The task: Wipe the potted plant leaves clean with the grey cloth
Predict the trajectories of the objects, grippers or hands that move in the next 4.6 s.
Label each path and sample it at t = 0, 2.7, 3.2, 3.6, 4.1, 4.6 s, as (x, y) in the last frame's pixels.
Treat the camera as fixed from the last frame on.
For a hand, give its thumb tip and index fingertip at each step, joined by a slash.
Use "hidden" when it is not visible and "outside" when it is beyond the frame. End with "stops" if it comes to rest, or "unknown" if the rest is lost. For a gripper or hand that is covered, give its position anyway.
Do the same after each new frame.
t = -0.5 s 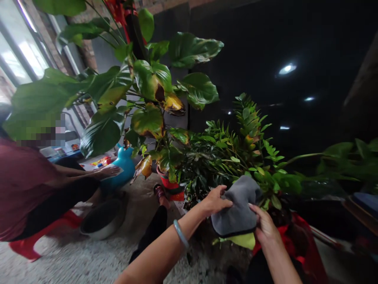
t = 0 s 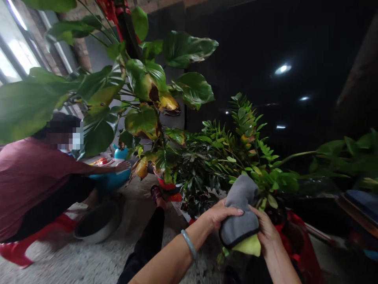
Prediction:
grey and yellow cloth: (241, 215) (188, 201) (239, 206) (226, 204) (240, 213) (238, 216)
left hand: (244, 216)/(241, 204) (189, 203)/(183, 197) (216, 199)/(214, 193) (218, 198)/(216, 193) (233, 204)/(237, 203) (234, 209)/(236, 203)
right hand: (243, 206)/(243, 202) (242, 200)/(247, 203) (263, 200)/(260, 202) (243, 209)/(247, 207) unknown

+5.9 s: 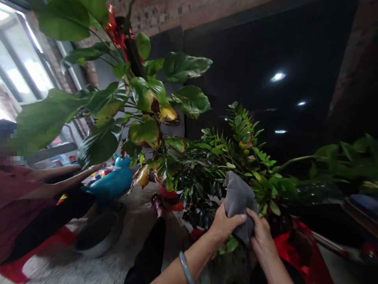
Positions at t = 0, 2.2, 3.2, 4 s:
grey and yellow cloth: (240, 205) (208, 210) (220, 217) hidden
left hand: (249, 219)/(239, 202) (201, 206)/(207, 203) (211, 214)/(218, 207) unknown
right hand: (244, 208)/(247, 209) (238, 209)/(241, 210) (237, 213)/(243, 219) (238, 209)/(241, 210)

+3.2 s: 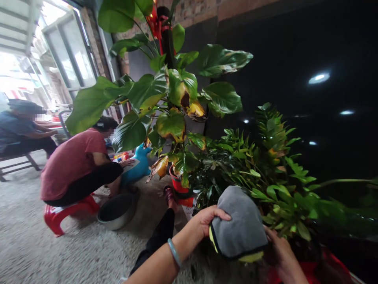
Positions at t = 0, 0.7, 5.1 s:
grey and yellow cloth: (239, 224) hidden (227, 186)
right hand: (256, 224)/(262, 232) (260, 220)/(262, 222) (262, 225)/(265, 224)

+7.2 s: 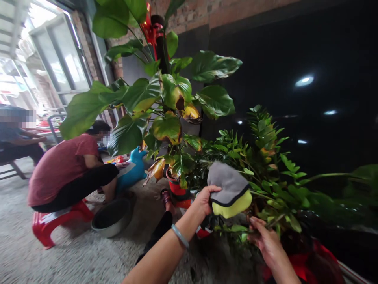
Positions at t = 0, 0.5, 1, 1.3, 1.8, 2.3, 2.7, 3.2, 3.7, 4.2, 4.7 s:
grey and yellow cloth: (229, 189) (236, 189) (234, 195) (232, 199) (233, 212) (217, 216) (215, 209) (211, 209) (208, 208) (204, 204) (233, 240)
right hand: (249, 219)/(252, 220) (248, 219)/(251, 222) (247, 219)/(250, 219) (249, 223)/(253, 222) (250, 224)/(255, 226) (251, 221)/(252, 220) (250, 218)/(251, 218) (247, 219)/(248, 221) (249, 221)/(253, 228) (227, 234)/(223, 234) (243, 264)/(236, 249)

